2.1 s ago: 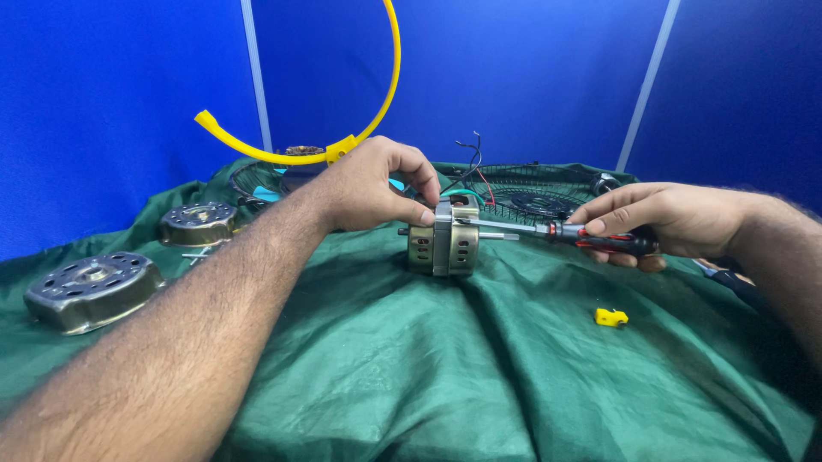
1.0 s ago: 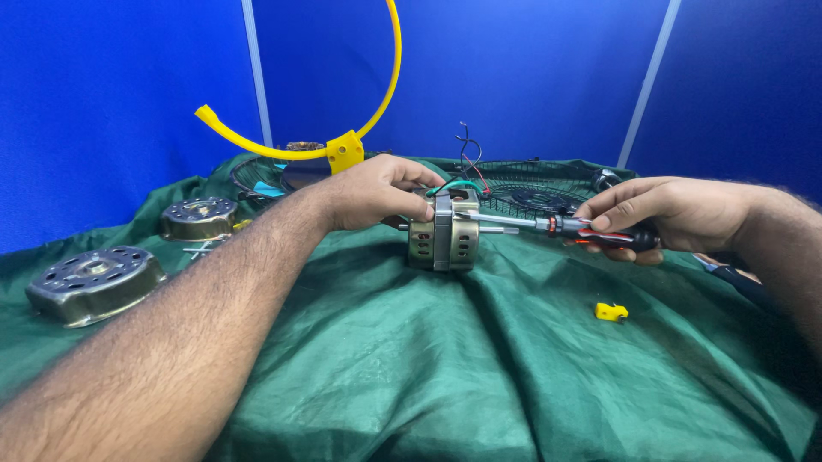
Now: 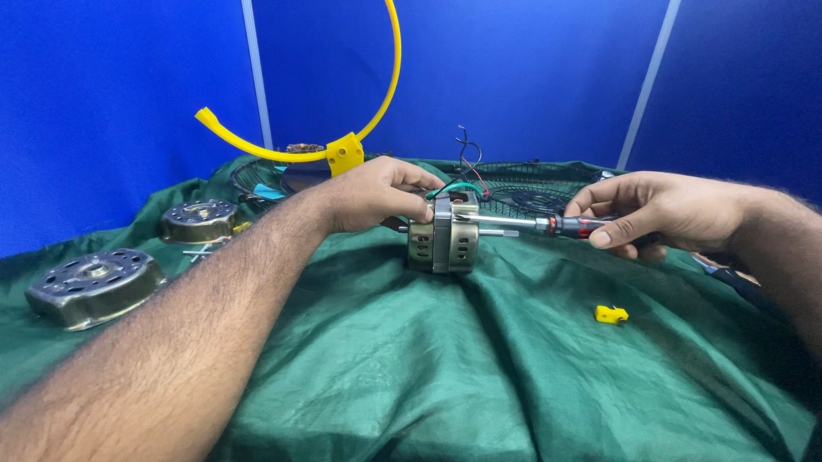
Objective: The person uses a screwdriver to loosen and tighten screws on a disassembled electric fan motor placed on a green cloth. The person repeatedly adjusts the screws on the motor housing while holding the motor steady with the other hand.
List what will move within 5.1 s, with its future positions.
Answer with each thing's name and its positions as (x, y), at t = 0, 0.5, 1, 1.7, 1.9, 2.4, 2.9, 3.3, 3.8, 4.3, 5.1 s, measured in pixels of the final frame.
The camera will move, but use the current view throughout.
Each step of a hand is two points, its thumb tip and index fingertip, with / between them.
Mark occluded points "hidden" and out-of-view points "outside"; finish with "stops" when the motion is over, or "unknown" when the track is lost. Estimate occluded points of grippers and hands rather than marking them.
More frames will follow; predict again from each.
right hand: (591, 240)/(575, 228) (590, 251)/(568, 239) (580, 210)/(573, 241) (570, 211)/(583, 250) (573, 228)/(571, 232) (573, 211)/(577, 240) (572, 200)/(579, 242) (572, 237)/(565, 228) (569, 223)/(568, 230) (575, 216)/(575, 236) (572, 235)/(570, 228)

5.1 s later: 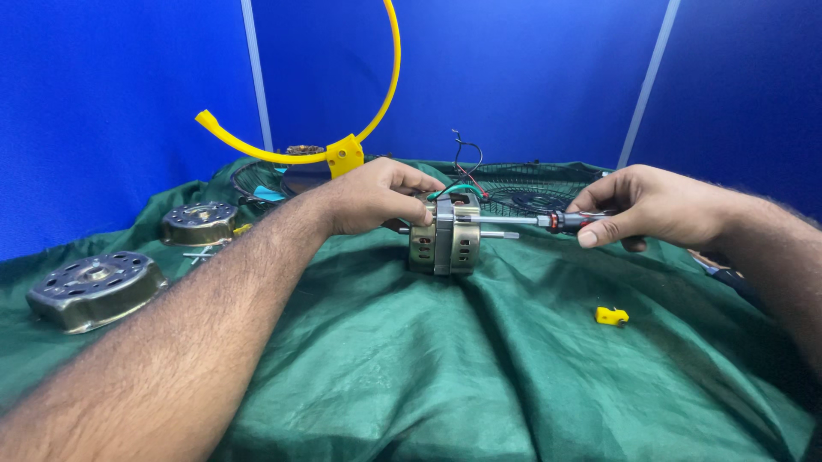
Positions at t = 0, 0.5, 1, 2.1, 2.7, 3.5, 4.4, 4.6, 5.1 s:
left hand: (423, 217)/(446, 196) (425, 217)/(446, 194) (425, 217)/(445, 193) (426, 218)/(444, 195) (425, 217)/(446, 196) (420, 217)/(445, 194) (418, 220)/(416, 201) (420, 224)/(424, 210) (421, 222)/(423, 212)
right hand: (572, 235)/(571, 228) (570, 210)/(578, 236) (573, 197)/(577, 233) (571, 240)/(568, 234) (583, 220)/(569, 212) (583, 222)/(565, 218) (578, 235)/(564, 236) stops

